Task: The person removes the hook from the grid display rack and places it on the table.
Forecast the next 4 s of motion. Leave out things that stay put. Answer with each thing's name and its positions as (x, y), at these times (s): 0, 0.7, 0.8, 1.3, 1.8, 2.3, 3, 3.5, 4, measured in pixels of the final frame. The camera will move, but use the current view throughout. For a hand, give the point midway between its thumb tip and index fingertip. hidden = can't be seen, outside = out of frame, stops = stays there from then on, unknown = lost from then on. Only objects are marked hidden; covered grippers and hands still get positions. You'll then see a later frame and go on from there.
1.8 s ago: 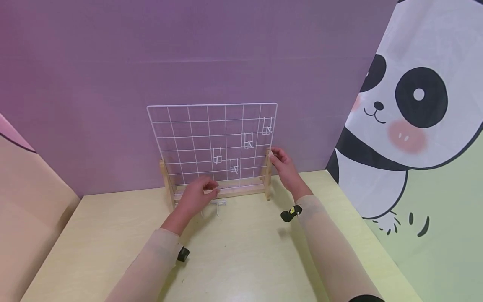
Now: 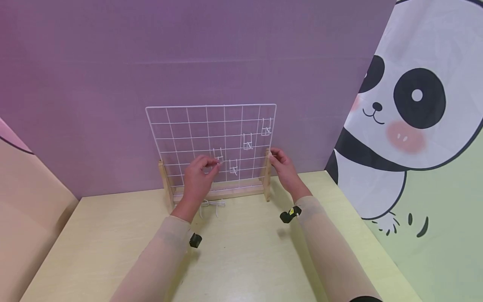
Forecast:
white wire hook: (218, 159) (217, 156) (216, 156) (215, 161) (216, 167) (218, 172) (222, 179) (225, 184) (229, 187)
left hand: (214, 164) (212, 162) (212, 163) (211, 168) (210, 174) (210, 179) (213, 184) (218, 188) (222, 191)

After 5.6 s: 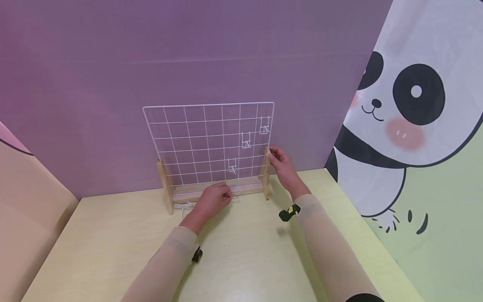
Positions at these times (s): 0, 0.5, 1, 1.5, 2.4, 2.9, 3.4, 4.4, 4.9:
left hand: (225, 197) (225, 199) (227, 203) (227, 203) (226, 187) (228, 177) (231, 175) (227, 171) (225, 166)

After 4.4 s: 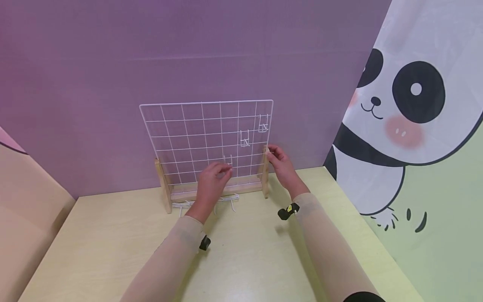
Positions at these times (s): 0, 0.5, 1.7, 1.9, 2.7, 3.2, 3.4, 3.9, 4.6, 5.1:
white wire hook: (229, 164) (228, 163) (236, 164) (239, 166) (245, 175) (248, 183) (249, 184) (249, 188) (248, 191) (248, 194)
left hand: (226, 170) (224, 165) (228, 169) (231, 170) (240, 179) (241, 185) (241, 187) (240, 190) (240, 193) (239, 196)

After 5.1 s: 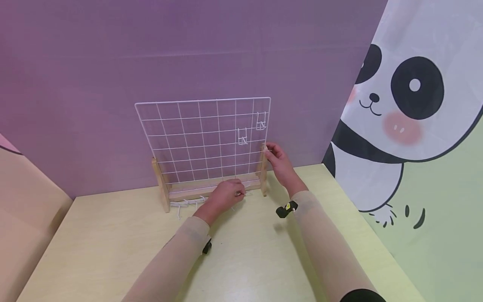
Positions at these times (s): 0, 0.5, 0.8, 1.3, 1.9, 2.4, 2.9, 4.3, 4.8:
left hand: (238, 194) (237, 196) (238, 197) (239, 199) (240, 196) (242, 184) (238, 155) (239, 140) (238, 136)

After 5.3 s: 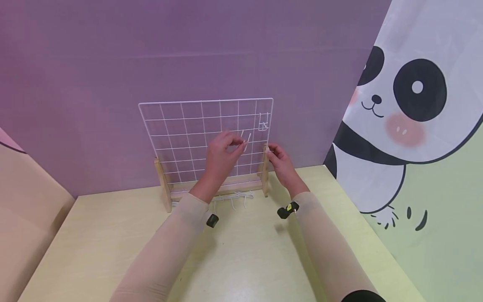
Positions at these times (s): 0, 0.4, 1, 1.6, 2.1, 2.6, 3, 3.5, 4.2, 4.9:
white wire hook: (245, 141) (241, 153) (229, 170) (216, 181) (204, 190) (192, 195) (189, 203) (190, 208) stops
left hand: (238, 143) (233, 156) (220, 173) (207, 183) (195, 190) (184, 198) (180, 203) (180, 208) (184, 213) (183, 211)

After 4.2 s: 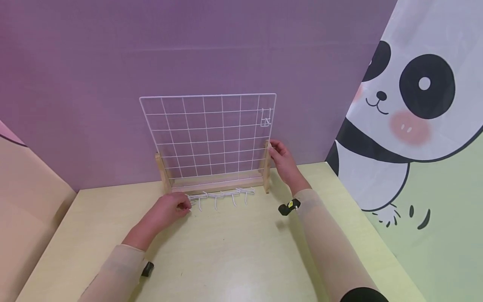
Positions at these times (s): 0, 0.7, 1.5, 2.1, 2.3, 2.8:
left hand: (185, 209) (184, 207) (189, 196) (219, 170) (230, 159) (250, 135)

